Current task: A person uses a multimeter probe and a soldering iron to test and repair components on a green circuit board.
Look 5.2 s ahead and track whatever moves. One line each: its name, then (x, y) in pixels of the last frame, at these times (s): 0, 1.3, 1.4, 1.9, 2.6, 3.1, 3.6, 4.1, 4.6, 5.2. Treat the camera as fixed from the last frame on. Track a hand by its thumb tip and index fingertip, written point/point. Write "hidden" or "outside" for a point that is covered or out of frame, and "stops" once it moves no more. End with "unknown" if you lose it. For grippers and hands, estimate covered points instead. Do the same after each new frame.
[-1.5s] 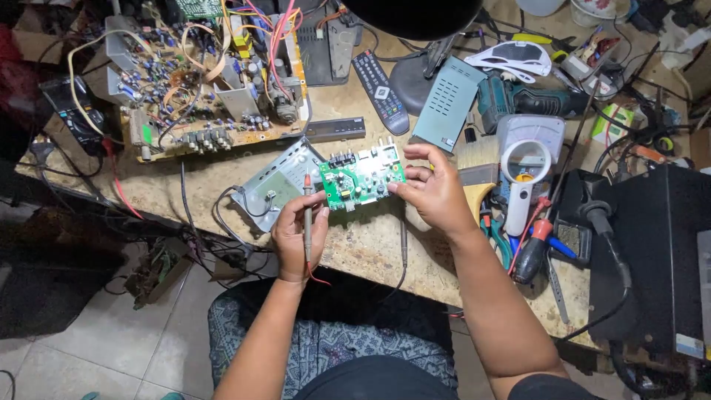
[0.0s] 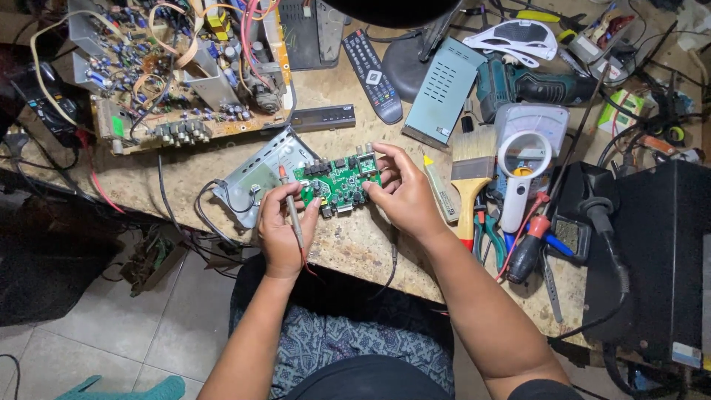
small green circuit board: (339, 183) (346, 196) (345, 196) (346, 191) (344, 189) (343, 189) (341, 184) (336, 187) (341, 189) (346, 193)
left hand: (319, 200)/(298, 185) (324, 199)/(309, 185) (325, 198)/(308, 184) (321, 196)/(301, 186) (315, 203)/(294, 197) (314, 204)/(298, 204) (309, 202)/(296, 203) (296, 201)/(287, 196) (300, 200)/(289, 192) (307, 198)/(298, 190)
right hand: (369, 187)/(378, 147) (373, 176)/(380, 152) (374, 177)/(380, 152) (377, 179)/(387, 150) (373, 183)/(382, 161) (378, 180)/(387, 171) (378, 181)/(384, 163) (369, 182)/(380, 155) (372, 183)/(379, 154) (377, 189)/(382, 162)

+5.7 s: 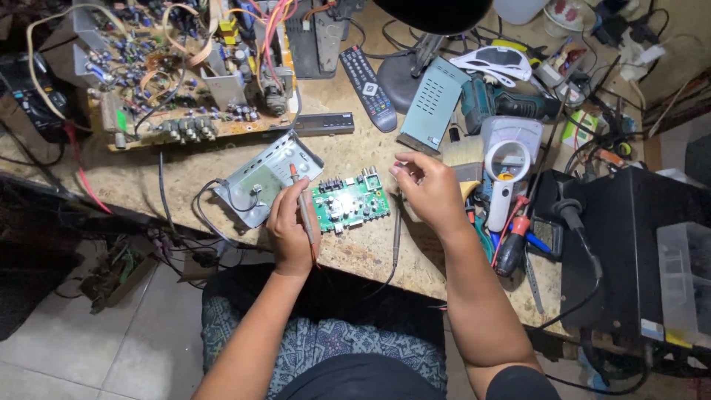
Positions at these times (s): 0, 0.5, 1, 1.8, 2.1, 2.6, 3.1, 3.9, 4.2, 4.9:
multimeter probe with red lead: (302, 207) (288, 217) (287, 218) (299, 212) (302, 202) (317, 183) stops
multimeter probe with black lead: (397, 231) (393, 219) (412, 218) (404, 159) (402, 160) (398, 164) stops
left hand: (306, 193)/(306, 180) (304, 204)/(305, 187) (301, 201)/(302, 187) (319, 198)/(315, 192) (328, 192)/(325, 188) (343, 180)/(340, 179) stops
right hand: (397, 172)/(397, 157) (404, 236)/(390, 231) (414, 242)/(401, 238) (385, 151)/(389, 144) (386, 157)/(385, 144) (374, 167)/(372, 163) stops

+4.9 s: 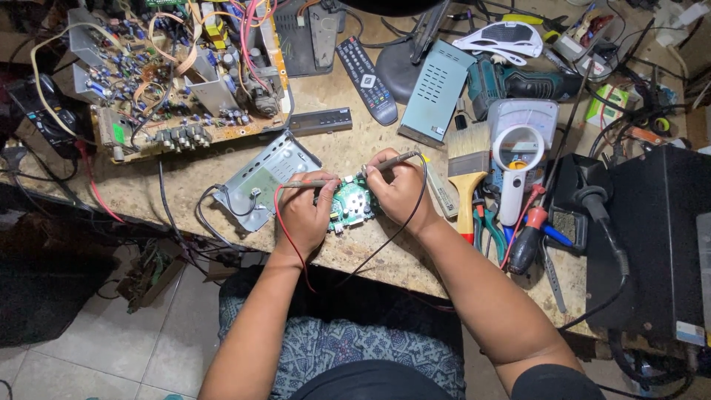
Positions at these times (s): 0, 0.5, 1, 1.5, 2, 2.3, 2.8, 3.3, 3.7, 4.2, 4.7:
multimeter probe with red lead: (309, 183) (308, 184) (309, 185) (310, 185) (298, 185) (294, 184) (305, 179) (308, 179) (311, 179) (320, 184) (314, 183)
multimeter probe with black lead: (392, 161) (394, 160) (392, 162) (395, 160) (422, 148) (396, 162) (380, 173) stops
left hand: (337, 181)/(336, 183) (338, 180)/(336, 179) (338, 180)/(336, 178) (336, 179)/(334, 178) (323, 188)/(329, 195) (321, 186)/(324, 196) (325, 188)/(323, 196) (329, 188)/(324, 194) stops
right hand: (369, 166)/(367, 165) (373, 166)/(371, 166) (370, 165)/(368, 165) (373, 163)/(371, 164) (401, 143)/(397, 137) (369, 176)/(366, 176) (354, 186)/(353, 188) stops

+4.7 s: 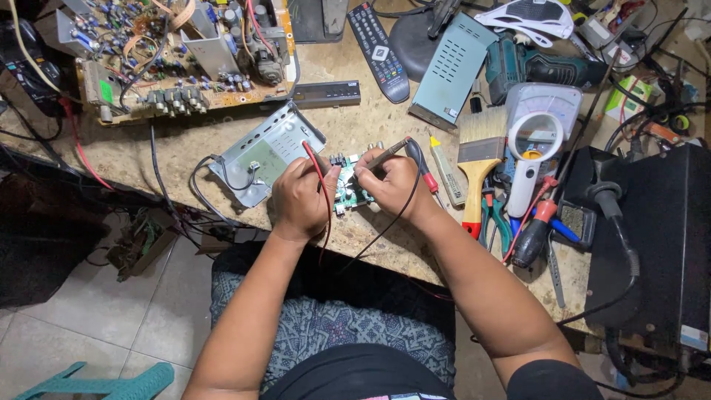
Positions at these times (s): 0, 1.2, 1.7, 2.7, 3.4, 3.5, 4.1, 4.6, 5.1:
multimeter probe with red lead: (317, 160) (322, 167) (326, 171) (328, 172) (332, 174) (330, 176) (342, 161) (344, 144) (338, 159)
multimeter probe with black lead: (384, 156) (398, 146) (399, 146) (398, 145) (404, 149) (401, 148) (403, 135) (408, 136) (423, 128)
left hand: (338, 167)/(330, 173) (346, 170)/(338, 172) (349, 171)/(344, 172) (349, 170)/(345, 170) (349, 175)/(343, 175) (347, 176)/(341, 175) (357, 170)/(345, 162) (357, 164)/(351, 152) (354, 167)/(350, 166)
right hand: (360, 170)/(358, 171) (369, 161)/(369, 166) (373, 160)/(374, 168) (373, 157)/(372, 162) (374, 159)/(374, 157) (371, 160)/(370, 158) (380, 148)/(381, 152) (380, 147)/(384, 153) (391, 141)/(393, 144)

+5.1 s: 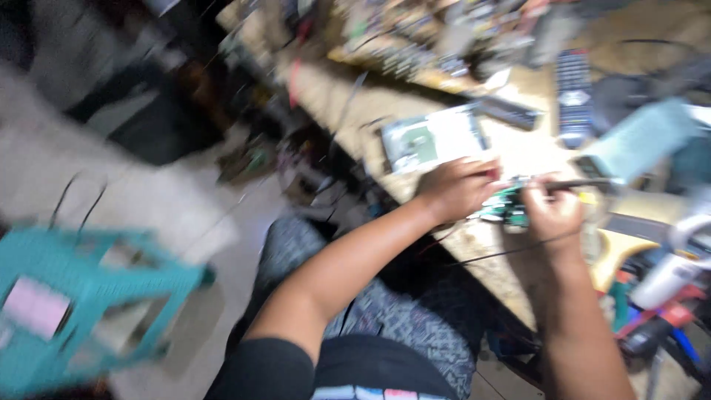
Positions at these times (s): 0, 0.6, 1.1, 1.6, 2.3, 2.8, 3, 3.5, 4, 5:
multimeter probe with red lead: (492, 172) (481, 177) (479, 181) (479, 181) (492, 198) (522, 193) (500, 181) (506, 162) (507, 172) (503, 175)
multimeter probe with black lead: (574, 184) (577, 240) (615, 211) (589, 241) (620, 263) (635, 231) (645, 193) (631, 168) (604, 176) (586, 182)
left hand: (505, 186)/(499, 183) (509, 180)/(505, 204) (527, 178)/(553, 180) (518, 197)/(527, 199) (547, 202)/(522, 226) (554, 191)/(556, 191) (533, 175)/(544, 161) (531, 172)/(528, 178) (534, 180)/(528, 184) (529, 184)/(524, 183)
right hand: (534, 182)/(534, 185) (565, 211)/(558, 191) (591, 185)/(586, 161) (550, 220)/(533, 200) (572, 244)/(552, 225) (613, 205)/(582, 194) (637, 175)/(633, 158) (594, 158)/(584, 162) (562, 179)/(560, 181) (552, 186)/(549, 188)

